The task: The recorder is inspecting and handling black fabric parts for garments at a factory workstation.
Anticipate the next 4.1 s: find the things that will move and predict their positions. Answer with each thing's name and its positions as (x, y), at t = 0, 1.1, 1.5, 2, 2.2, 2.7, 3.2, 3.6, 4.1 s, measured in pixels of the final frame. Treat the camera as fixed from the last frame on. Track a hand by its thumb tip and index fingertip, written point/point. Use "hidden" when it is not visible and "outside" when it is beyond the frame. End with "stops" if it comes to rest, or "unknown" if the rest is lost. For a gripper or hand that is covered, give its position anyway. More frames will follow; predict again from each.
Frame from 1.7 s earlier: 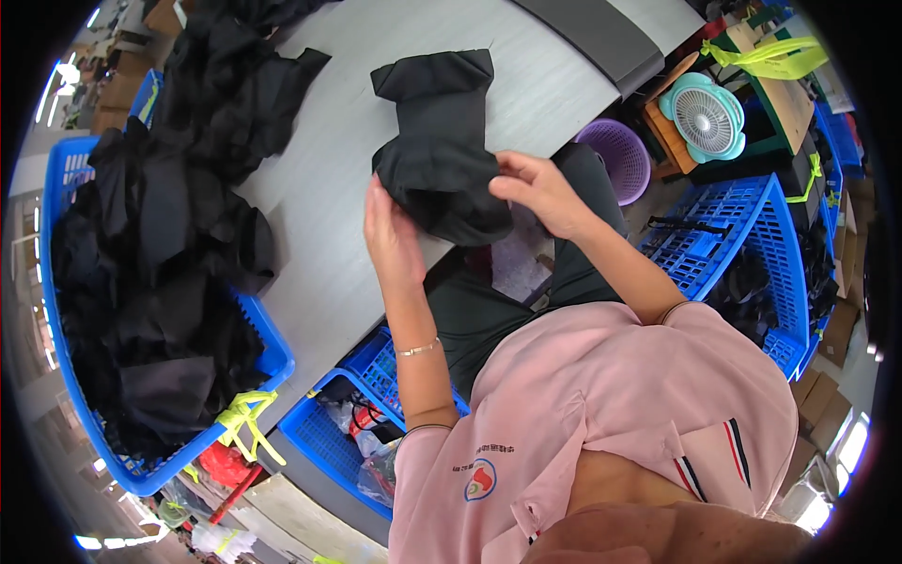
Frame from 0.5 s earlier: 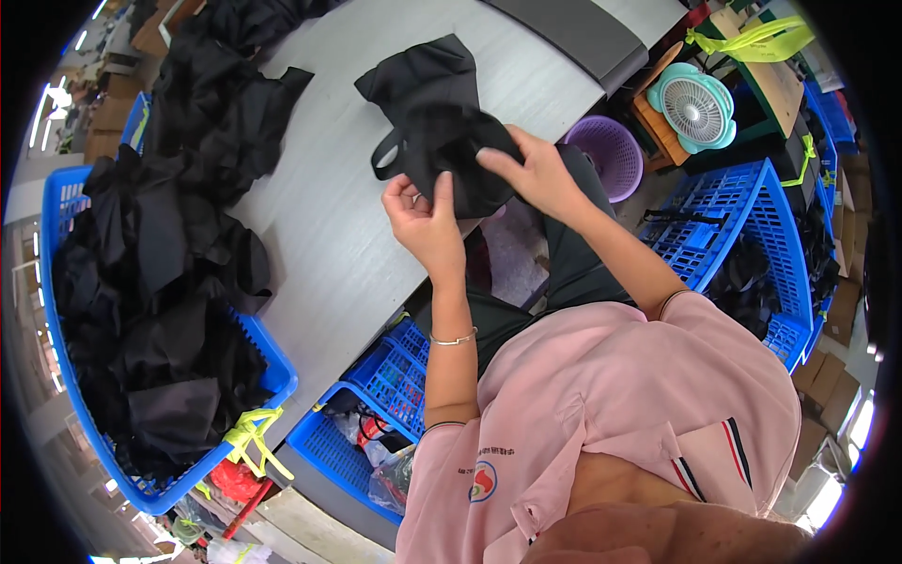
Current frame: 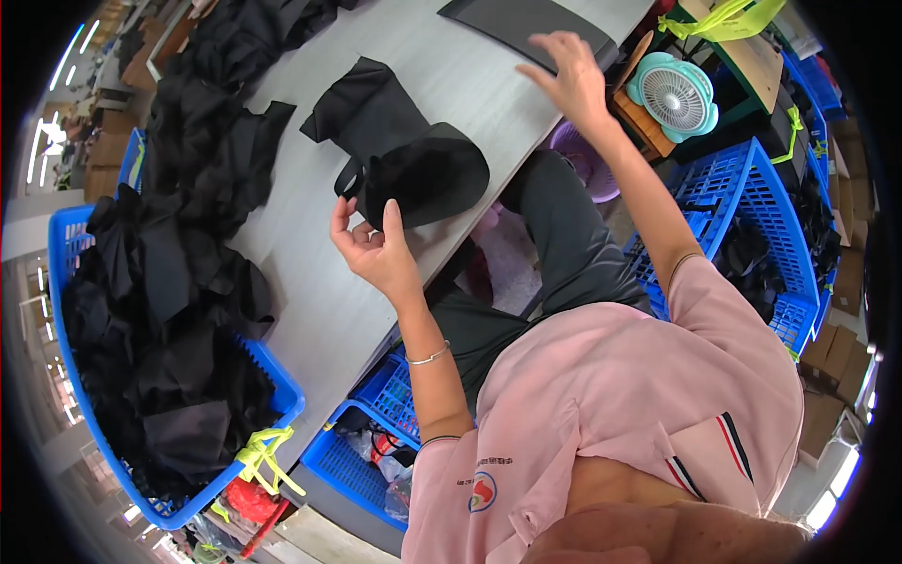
black fabric sleeve with loop: (395, 145) (395, 145) (395, 145) (417, 120) (436, 142) (488, 170) (494, 201) (495, 203) (504, 202)
dark gray stiff insert sheet: (524, 24) (523, 304) (514, 300) (506, 238) (488, 208) hidden hidden hidden hidden
left hand: (391, 207)/(346, 201) (512, 277)/(519, 225) (479, 268)/(479, 236) (422, 197)/(419, 158) (429, 213)/(431, 167) (508, 272)/(476, 229) (487, 257)/(470, 205) (498, 245)/(457, 200) (508, 251)/(457, 205)
right hand: (519, 72)/(533, 42) (573, 293)/(567, 276) (563, 303)/(551, 261) (524, 227)/(503, 199) (516, 216)/(505, 187) (508, 172)/(486, 162) (515, 181)/(495, 175) (513, 185)/(499, 186) (525, 193)/(510, 194)

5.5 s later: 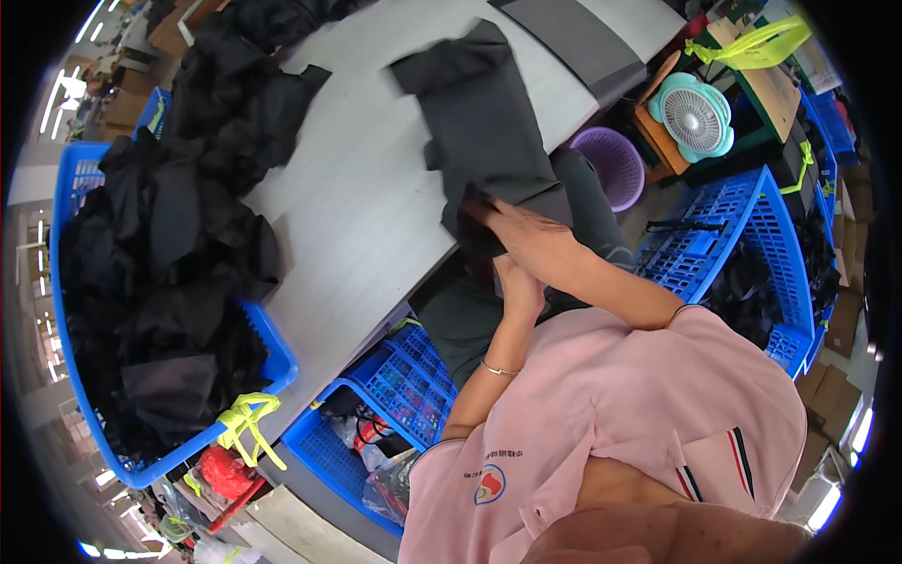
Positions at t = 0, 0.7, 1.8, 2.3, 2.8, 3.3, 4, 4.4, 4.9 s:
black fabric sleeve with loop: (482, 138) (517, 211) hidden hidden hidden hidden hidden hidden hidden
black fabric sleeve with loop: hidden hidden hidden (264, 235) (439, 178) (463, 170) (576, 221) (506, 177) (468, 211)
left hand: (520, 233)/(524, 223) (492, 241)/(487, 224) (410, 243)/(408, 228) (277, 245)/(271, 246) (475, 215)/(472, 195) (522, 218)/(524, 195) (629, 320)/(648, 306) (441, 157)/(462, 153) (421, 169)/(427, 170)
right hand: (494, 238)/(483, 216) (574, 257)/(573, 234) (742, 287)/(747, 287) (598, 191)/(594, 179) (478, 222)/(483, 219) (482, 199)/(477, 190) (486, 162)/(481, 144) (496, 217)/(486, 212) (527, 234)/(541, 186)

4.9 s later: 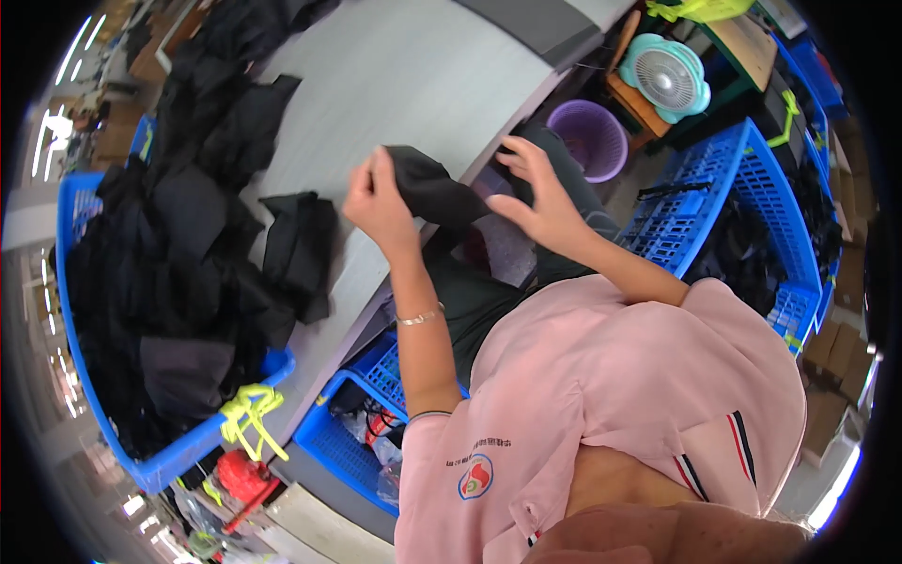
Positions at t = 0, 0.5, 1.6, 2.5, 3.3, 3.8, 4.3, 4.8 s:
black fabric sleeve with loop: (434, 190) (477, 243) (483, 248) (455, 243) (472, 231) (501, 237) (416, 123) (408, 111)
left hand: (384, 156)/(391, 157) (391, 172)/(403, 172) (468, 138)/(466, 113) (410, 202)/(422, 184) (443, 214)/(451, 195) (431, 215)/(432, 201) (415, 183)/(417, 166) (366, 172)/(380, 152)
right hand: (493, 204)/(502, 157) (480, 199)/(469, 205) (480, 283)/(479, 282) (512, 175)/(506, 174) (502, 174)/(486, 144) (510, 185)/(506, 176) (475, 70)/(463, 65) (447, 135)/(435, 133)

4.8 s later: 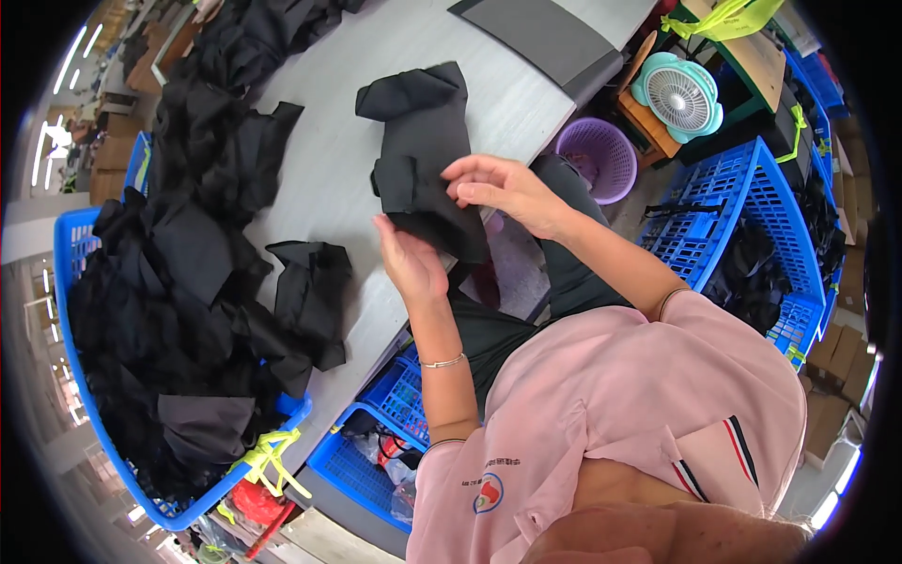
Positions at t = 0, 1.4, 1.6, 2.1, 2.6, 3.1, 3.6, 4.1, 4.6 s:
black fabric sleeve with loop: (426, 158) (422, 133) (411, 153) (413, 145) (413, 145) (413, 145) (413, 145) (471, 129) (492, 165)
dark gray stiff insert sheet: (541, 35) (541, 35) (541, 35) (535, 24) (563, 57) (550, 240) (531, 233) hidden hidden
left hand: (380, 218)/(393, 193) (448, 197)/(414, 179) (406, 213)/(370, 200) (423, 166)/(397, 150) (537, 197)/(531, 162) (553, 241)/(556, 204) (464, 237)/(445, 212) (508, 221)/(521, 197) (528, 267)/(476, 230)
right hand: (467, 182)/(453, 176) (485, 179)/(490, 160) (512, 157)/(510, 146) (537, 66)/(550, 49) (589, 128)/(594, 118) (603, 273)/(603, 266) (580, 255)/(564, 232) (513, 203)/(507, 180) (517, 175)/(501, 165)

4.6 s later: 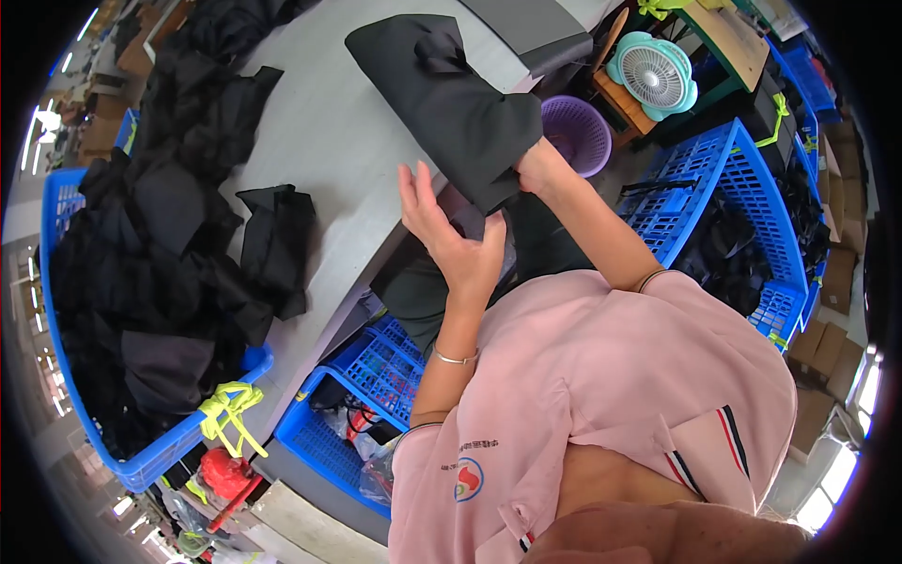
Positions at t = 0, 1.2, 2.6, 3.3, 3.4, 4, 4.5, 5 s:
black fabric sleeve with loop: (448, 110) (436, 122) (429, 121) (438, 188) (443, 191) (480, 232) (481, 230) (649, 220)
left hand: (484, 207)/(429, 164) (470, 212)/(435, 168) (445, 212)/(422, 203) (426, 212)/(424, 197) (436, 216)/(430, 199) (410, 220)/(444, 197) (428, 216)/(451, 193) (541, 223)/(537, 203)
right hand: (474, 122)/(461, 116) (474, 126)/(458, 126) (438, 198)/(439, 190) (492, 269)/(492, 268) (525, 220)/(521, 215) (506, 196)/(507, 197) (530, 214)/(529, 191) (664, 202)/(665, 198)

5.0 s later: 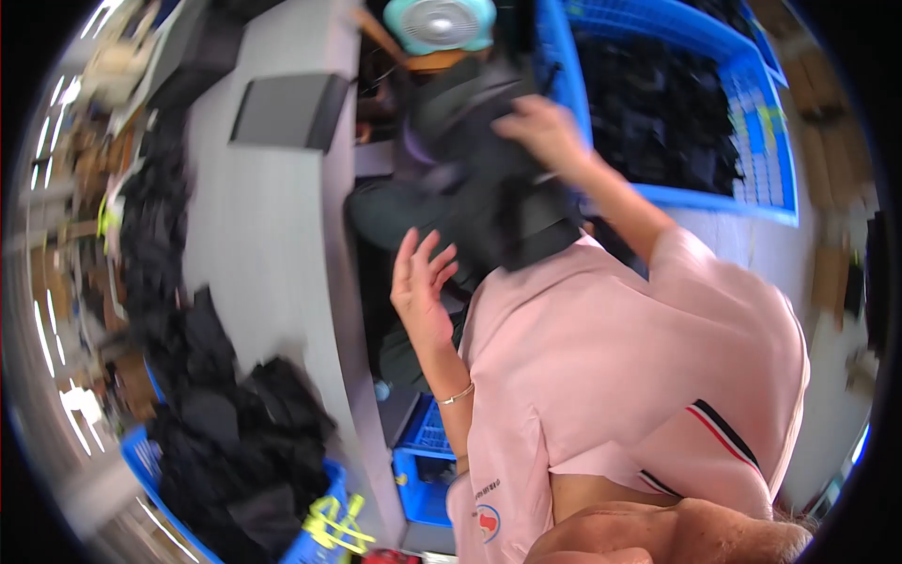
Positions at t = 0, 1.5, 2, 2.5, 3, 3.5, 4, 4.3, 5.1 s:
black fabric sleeve: (289, 402) (281, 335) (275, 328) (290, 319) (297, 309) (332, 259) (311, 335) (343, 304) (419, 294)
left hand: (412, 258)/(410, 237) (349, 300)/(294, 298) (322, 300)/(310, 302) (321, 359)/(313, 369) (321, 332)/(309, 324) (397, 305)/(394, 300) (245, 357)/(257, 348) (298, 309)/(296, 302) (349, 330)/(357, 319)

